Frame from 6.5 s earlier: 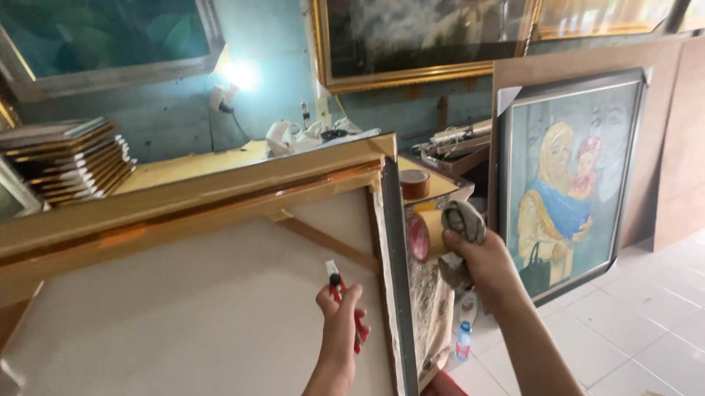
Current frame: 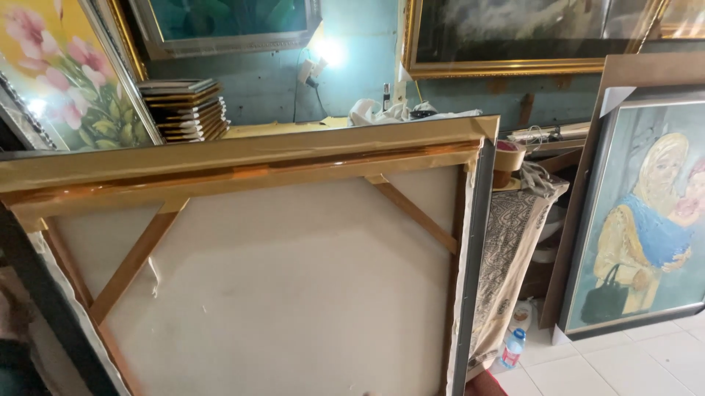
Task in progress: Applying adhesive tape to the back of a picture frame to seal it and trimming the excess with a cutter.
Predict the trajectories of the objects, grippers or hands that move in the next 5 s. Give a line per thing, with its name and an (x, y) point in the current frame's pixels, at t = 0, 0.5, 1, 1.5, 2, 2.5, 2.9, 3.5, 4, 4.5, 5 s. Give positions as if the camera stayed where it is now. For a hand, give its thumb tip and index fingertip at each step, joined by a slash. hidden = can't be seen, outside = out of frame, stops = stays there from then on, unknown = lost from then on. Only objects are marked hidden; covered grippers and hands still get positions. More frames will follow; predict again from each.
large framed canvas: (270, 270) (281, 233) (293, 235) (301, 245) (375, 183) (356, 213) (366, 224) (346, 263) (308, 302) (339, 324) (343, 338)

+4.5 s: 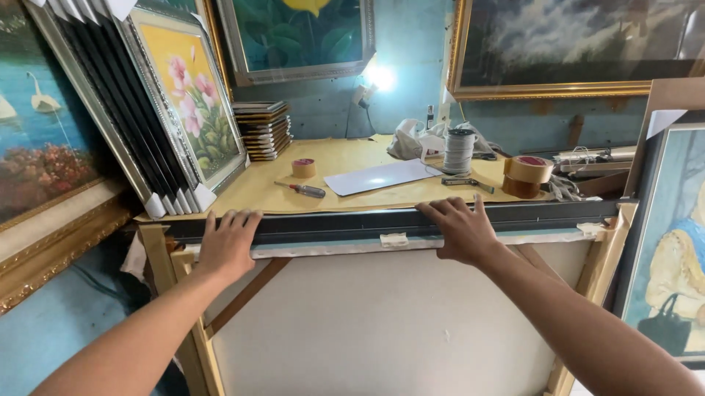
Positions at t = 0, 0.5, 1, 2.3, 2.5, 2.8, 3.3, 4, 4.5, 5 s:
left hand: (248, 256)/(260, 214) (252, 273)/(260, 231) (298, 257)/(295, 216) (355, 263)/(340, 212) stops
right hand: (441, 251)/(419, 204) (425, 263)/(403, 222) (413, 261)/(403, 218) (397, 231)/(408, 208) (399, 225)/(408, 208) stops

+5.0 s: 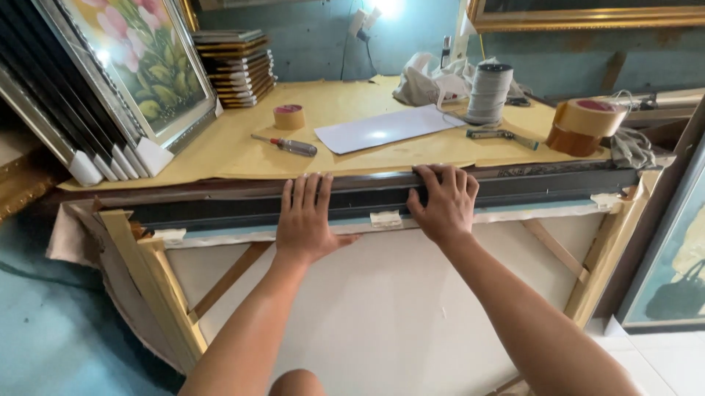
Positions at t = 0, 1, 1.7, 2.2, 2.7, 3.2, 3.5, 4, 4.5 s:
large framed canvas: (382, 299) (384, 306) (383, 314) (422, 243) (433, 244) (423, 250) (426, 250) (382, 299) (382, 299)
large tan tape roll: (590, 117) (590, 117) (590, 117) (597, 110) (554, 87) (462, 145) stops
glossy brown tape roll: (574, 140) (574, 140) (574, 140) (574, 140) (574, 140) (574, 140) (563, 136) (415, 231) (332, 226)
left hand: (356, 238)/(329, 175) (353, 237)/(330, 175) (356, 243)/(330, 179) (363, 238)/(330, 178) (362, 240)/(329, 180) (356, 246)/(327, 183) (362, 242)/(332, 181) (421, 257)/(398, 224) (341, 240)/(347, 234)
right hand: (411, 194)/(418, 170) (410, 194)/(417, 169) (414, 197)/(421, 170) (530, 145)/(532, 132) (549, 97)/(547, 94) (513, 123)/(517, 113) (559, 154)/(555, 135) (438, 228)/(428, 220) (341, 198)/(341, 189)

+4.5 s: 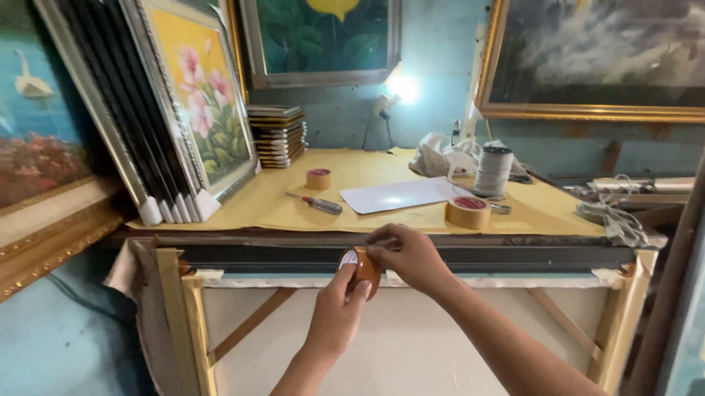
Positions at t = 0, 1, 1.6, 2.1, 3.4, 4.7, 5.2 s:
grey wiping rag: (613, 222) (609, 220) (521, 206) stops
red cutter knife: hidden hidden (625, 214) (605, 192) (404, 280) (417, 300) (438, 291)
glossy brown tape roll: (360, 272) (489, 299) (516, 287) (493, 260) (372, 302) (375, 303) (394, 285)
left hand: (366, 285)/(370, 282) (480, 302)/(484, 295) (507, 291)/(506, 284) (486, 270)/(491, 261) (372, 318)/(384, 316) (387, 331)/(393, 318) (400, 318)/(404, 306)
right hand: (368, 250)/(367, 242) (631, 243)/(621, 230) (560, 198)/(549, 190) (603, 210)/(614, 203) (391, 287)/(381, 276) (394, 315)/(420, 312) (409, 310)/(421, 276)

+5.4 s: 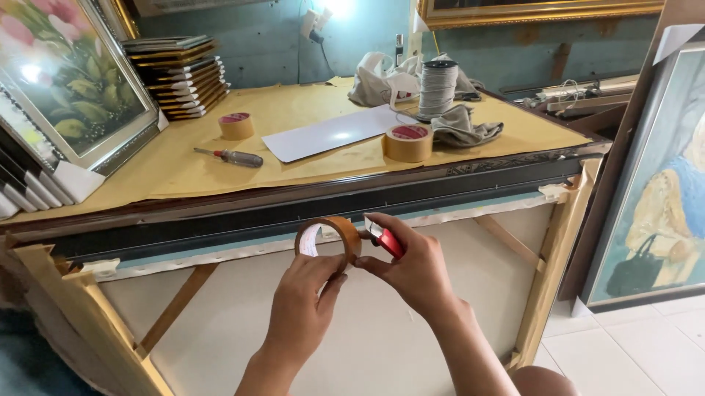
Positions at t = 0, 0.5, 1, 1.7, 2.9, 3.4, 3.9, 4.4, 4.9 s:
red cutter knife: (386, 239) (393, 239) (407, 237) (395, 242) (645, 163) (613, 182) (606, 176) (609, 171) (603, 175)
glossy brown tape roll: (328, 244) (340, 253) (332, 257) (333, 258) (331, 226) (338, 236) (339, 231) stops
left hand: (343, 277)/(350, 262) (348, 288)/(360, 276) (345, 289)/(355, 279) (353, 281)/(357, 274) (337, 247)/(326, 211) (356, 231)/(348, 210) (357, 229)/(348, 207) (360, 220)/(347, 205) (360, 218)/(347, 204)
right hand: (356, 262)/(368, 219) (378, 253)/(381, 225) (389, 255)/(378, 242) (377, 252)/(373, 248) (609, 163)/(608, 175) (583, 188)/(591, 200) (575, 181)/(584, 192) stops

